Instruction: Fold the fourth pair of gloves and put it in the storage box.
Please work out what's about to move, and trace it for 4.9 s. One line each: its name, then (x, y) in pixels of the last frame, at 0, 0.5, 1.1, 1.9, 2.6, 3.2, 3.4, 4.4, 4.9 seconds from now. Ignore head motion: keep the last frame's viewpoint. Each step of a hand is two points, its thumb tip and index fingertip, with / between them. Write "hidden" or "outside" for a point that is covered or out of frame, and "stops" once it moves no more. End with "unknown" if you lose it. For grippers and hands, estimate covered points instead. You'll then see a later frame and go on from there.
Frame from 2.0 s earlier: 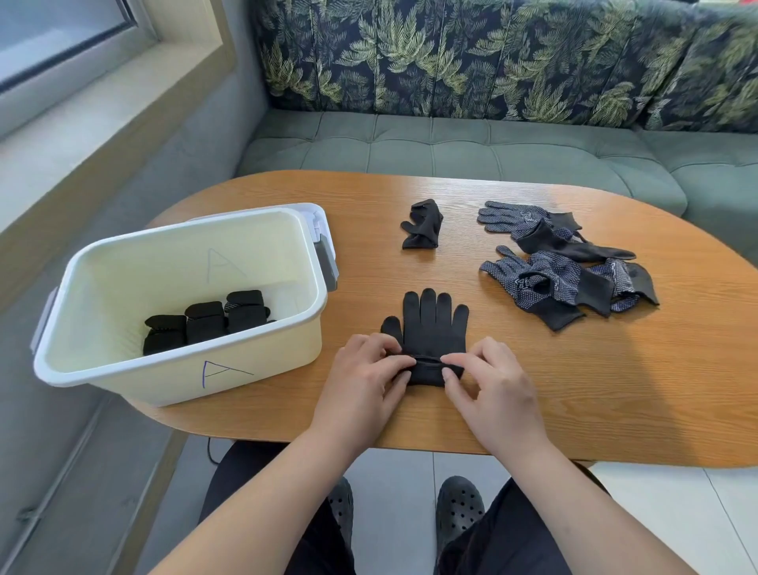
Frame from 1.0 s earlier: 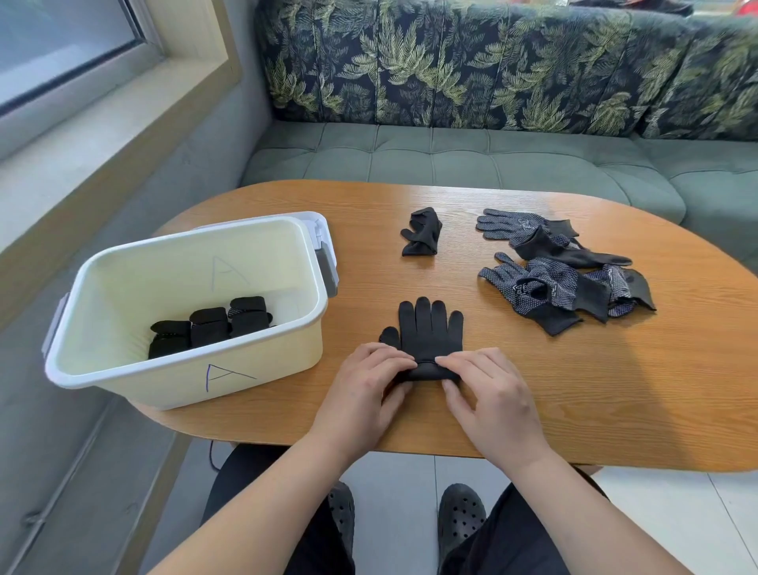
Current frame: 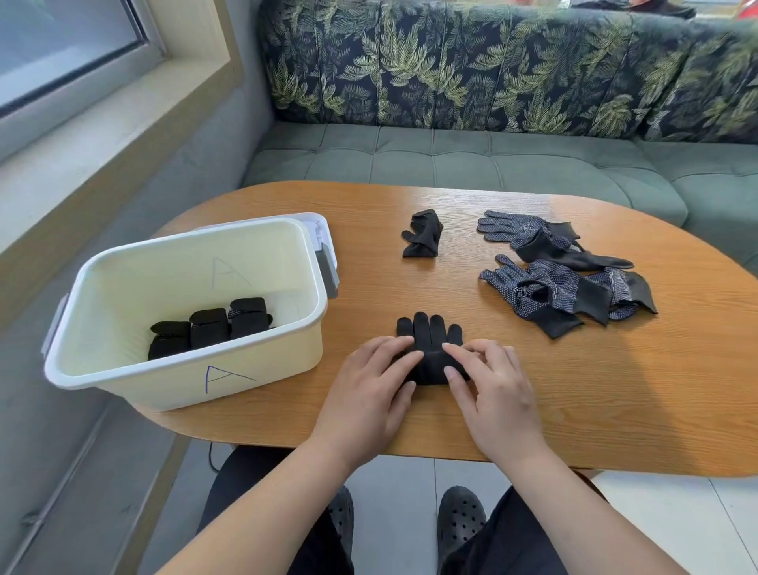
stacked pair of black gloves: (429, 353) (430, 351) (430, 350) (428, 370) (434, 362) (429, 356) (430, 356) (429, 366) (436, 366)
left hand: (411, 381)/(414, 351) (421, 391)/(418, 350) (416, 390)/(415, 358) (407, 375)/(405, 340) (426, 403)/(425, 364) (430, 402)/(423, 343) (427, 398)/(416, 343) (397, 368)/(396, 369) (434, 362)/(419, 354)
right hand: (455, 370)/(453, 347) (452, 377)/(445, 357) (446, 386)/(443, 359) (460, 381)/(452, 357) (475, 367)/(464, 348) (447, 381)/(443, 350) (454, 380)/(449, 357) (455, 368)/(445, 357) (453, 380)/(451, 370)

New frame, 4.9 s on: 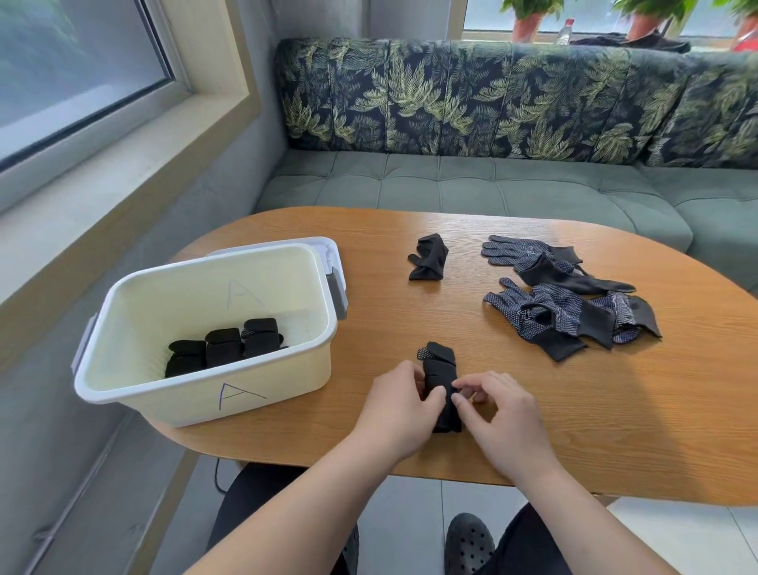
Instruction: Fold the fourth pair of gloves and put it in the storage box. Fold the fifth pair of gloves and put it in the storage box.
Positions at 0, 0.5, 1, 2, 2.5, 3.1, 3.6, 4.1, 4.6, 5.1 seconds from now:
stacked pair of black gloves: (441, 387) (430, 375) (413, 316) (274, 307) (278, 336) (286, 335) (278, 339) (295, 329) stops
left hand: (439, 383)/(425, 375) (426, 376)/(411, 364) (405, 320)/(392, 308) (225, 317)/(238, 327) (239, 341)/(257, 339) (244, 346)/(257, 346) (245, 350)/(256, 350) (230, 341)/(238, 349) (294, 283)/(308, 257) (424, 308)/(424, 280)
right hand: (458, 401)/(455, 391) (468, 372)/(463, 374) (433, 314)/(429, 299) (272, 297)/(269, 291) (295, 327)/(291, 326) (304, 326)/(297, 327) (305, 339)/(298, 340) (302, 287)/(284, 287) (380, 254)/(361, 262) (480, 334)/(460, 313)

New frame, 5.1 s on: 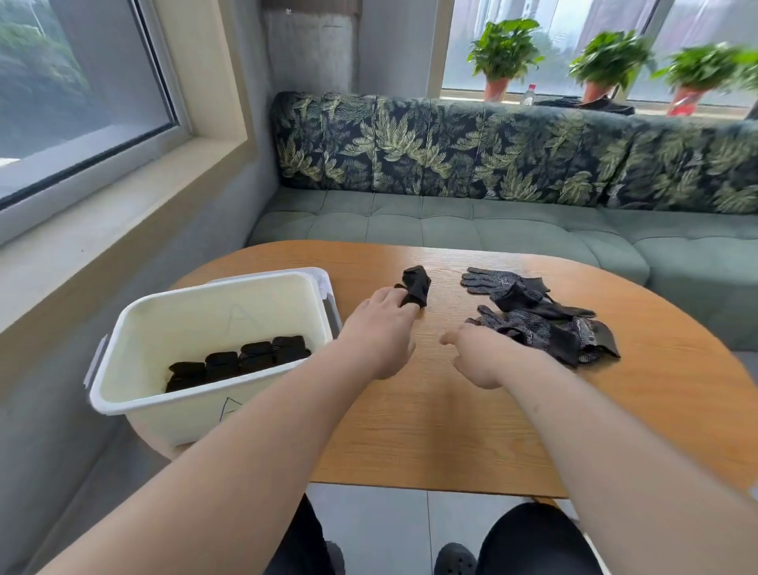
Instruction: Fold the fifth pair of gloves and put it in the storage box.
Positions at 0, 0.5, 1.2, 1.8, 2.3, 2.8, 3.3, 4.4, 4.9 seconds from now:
black dotted work glove: (521, 336) (521, 336) (453, 343) (428, 345) (426, 344) (411, 343) (413, 346) (407, 352) (404, 358)
black dotted work glove: (535, 303) (535, 303) (535, 303) (535, 303) (535, 303) (535, 303) (518, 304) (470, 338) (472, 343)
black dotted work glove: (547, 334) (547, 334) (500, 338) (498, 335) (497, 334) (457, 319) (452, 308) stops
black dotted work glove: (593, 339) (593, 339) (593, 339) (593, 339) (582, 335) (520, 329) (519, 318) stops
left hand: (411, 330)/(411, 305) (448, 377)/(443, 342) (456, 398)/(461, 359) (449, 391)/(443, 368) (455, 391)/(453, 366) (446, 387)/(434, 360) (450, 386)/(439, 359) (441, 384)/(430, 368) (438, 386)/(427, 381)
right hand: (462, 355)/(443, 337) (473, 374)/(488, 347) (474, 372)/(487, 347) (482, 363)/(487, 345) (539, 347)/(558, 343) (476, 358)/(485, 339) (508, 319)/(519, 307) (477, 335)/(471, 329) (463, 348)/(475, 337)

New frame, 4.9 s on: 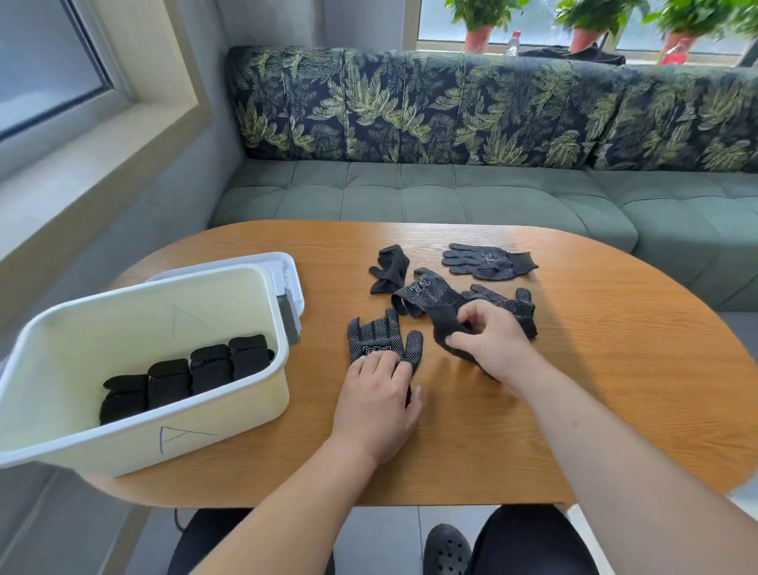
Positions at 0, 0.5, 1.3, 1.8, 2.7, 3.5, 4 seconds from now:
black dotted work glove: (380, 350) (357, 368) (357, 372) (378, 392) (356, 379) (344, 384) (445, 417)
black dotted work glove: (454, 332) (449, 291) (445, 388) (439, 385) (443, 385) (435, 380) (438, 366)
left hand: (416, 385)/(404, 379) (389, 416)/(381, 388) (392, 427)/(378, 418) (376, 380)/(377, 380) (383, 426)/(376, 419) (362, 427)/(360, 427) (458, 421)/(454, 415)
right hand: (443, 342)/(455, 328) (454, 283)/(451, 259) (434, 420)/(444, 413) (441, 416)/(442, 412) (447, 412)/(448, 410) (433, 419)/(430, 401) (447, 417)/(435, 385)

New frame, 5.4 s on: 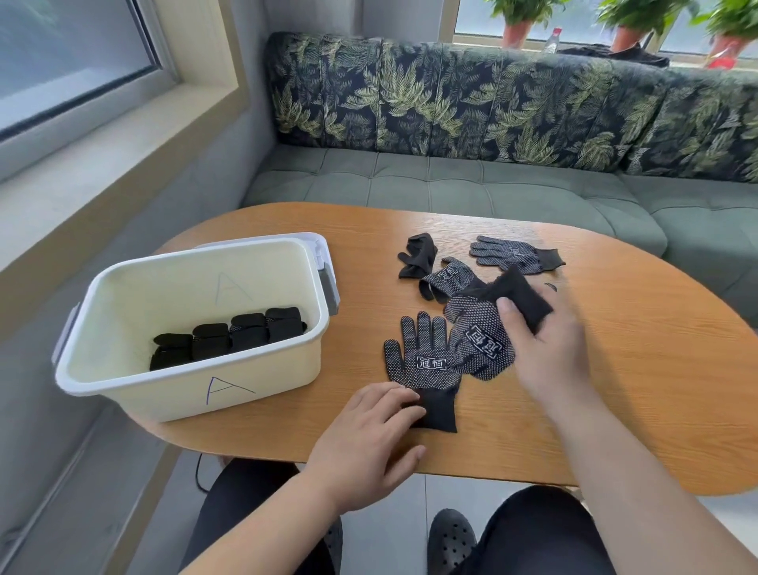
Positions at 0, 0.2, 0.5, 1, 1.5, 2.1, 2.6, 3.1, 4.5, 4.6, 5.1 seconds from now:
black dotted work glove: (488, 328) (465, 302) (433, 316) (434, 328) (428, 355) (428, 361) (422, 358) (418, 358) (428, 369) stops
black dotted work glove: (428, 365) (428, 367) (426, 369) (425, 372) (403, 375) hidden hidden hidden hidden hidden hidden
left hand: (421, 444)/(418, 410) (422, 445)/(417, 414) (421, 445)/(417, 413) (421, 446)/(415, 415) (418, 444)/(410, 423) (415, 439)/(409, 424) (413, 443)/(409, 419) (415, 440)/(410, 423) (423, 411)/(404, 360) (420, 407)/(399, 355) (414, 418)/(409, 410)
right hand: (501, 299)/(503, 299) (478, 275)/(479, 268) (435, 346)/(431, 333) (454, 350)/(448, 337) (440, 402)/(431, 388) (435, 417)/(429, 400) (427, 374)/(421, 354) (399, 353)/(410, 319) (442, 397)/(456, 353) (445, 402)/(455, 362) (436, 424)/(440, 406)

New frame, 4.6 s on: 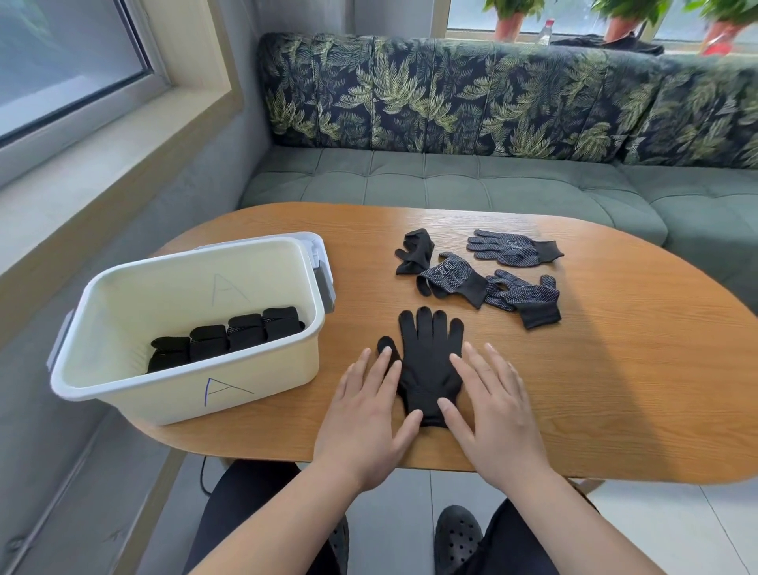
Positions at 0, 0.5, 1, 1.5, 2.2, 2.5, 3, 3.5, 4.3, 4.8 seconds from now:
black dotted work glove: (426, 364) (426, 364) (425, 368) (424, 370) (426, 367) (427, 367) (424, 373) (428, 378) (430, 375) (429, 386)
left hand: (420, 403)/(398, 351) (415, 414)/(409, 407) (408, 414)/(410, 402) (405, 399)/(393, 396) (414, 408)/(408, 386) (413, 403)/(412, 389) (409, 398)/(414, 381) (404, 384)/(400, 365) (415, 406)/(416, 381) (409, 399)/(411, 370)
right hand: (445, 397)/(455, 356) (437, 419)/(440, 401) (439, 420)/(444, 401) (445, 412)/(443, 384) (455, 403)/(449, 394) (447, 412)/(446, 393) (456, 401)/(451, 380) (458, 398)/(449, 381) (444, 410)/(443, 382) (455, 405)/(451, 378)

